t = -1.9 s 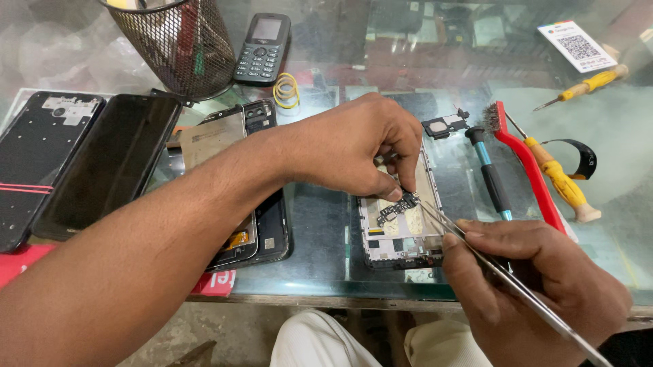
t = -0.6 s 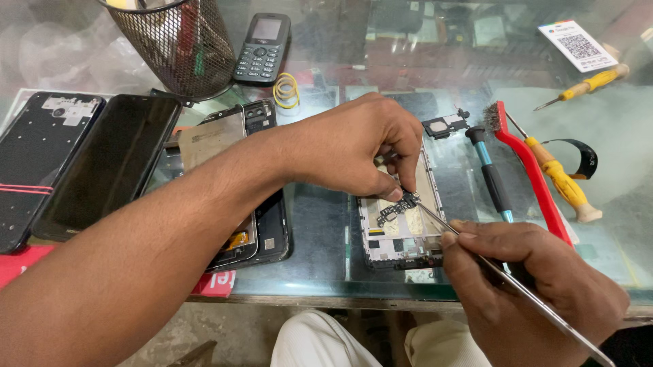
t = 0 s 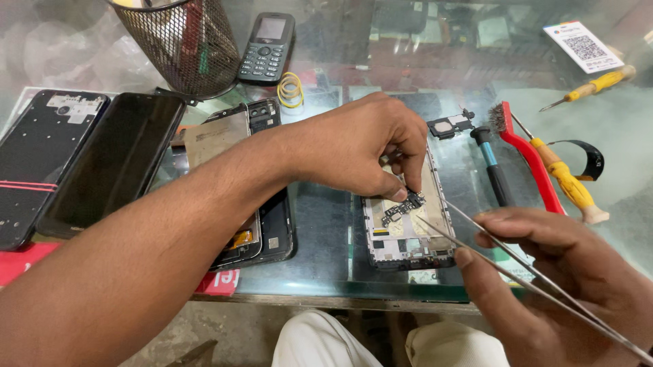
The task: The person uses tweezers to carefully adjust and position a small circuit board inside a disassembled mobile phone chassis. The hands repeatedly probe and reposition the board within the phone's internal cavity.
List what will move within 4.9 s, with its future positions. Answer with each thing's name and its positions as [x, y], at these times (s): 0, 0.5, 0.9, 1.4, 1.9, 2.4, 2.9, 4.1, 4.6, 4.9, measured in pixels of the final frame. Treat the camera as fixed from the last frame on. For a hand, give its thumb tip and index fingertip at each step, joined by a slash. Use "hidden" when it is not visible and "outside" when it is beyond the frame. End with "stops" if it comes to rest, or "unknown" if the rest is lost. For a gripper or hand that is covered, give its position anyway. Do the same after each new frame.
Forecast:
metal tweezers: [549, 290] [537, 261] [533, 257] [524, 253] [525, 255] [524, 255] [521, 261] [529, 257] stops
right hand: [469, 251]/[495, 226] [461, 243]/[471, 223] [457, 225]/[475, 207] [451, 222]/[465, 205] [453, 223]/[468, 208] stops

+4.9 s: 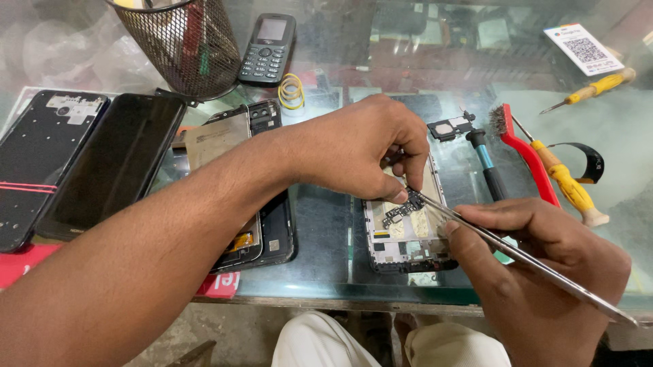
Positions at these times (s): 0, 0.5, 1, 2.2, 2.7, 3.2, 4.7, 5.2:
metal tweezers: [527, 258] [527, 257] [532, 250] [536, 254] [534, 252] [538, 240] [547, 249] [537, 244]
blue and black screwdriver: [490, 175] [490, 175] [472, 179] stops
right hand: [455, 223]/[468, 212] [459, 218]/[470, 209] [463, 213]/[471, 210] [459, 220]/[475, 206] [462, 219]/[475, 205] [469, 207]/[472, 208] [467, 217]/[480, 212] [466, 213]/[475, 208]

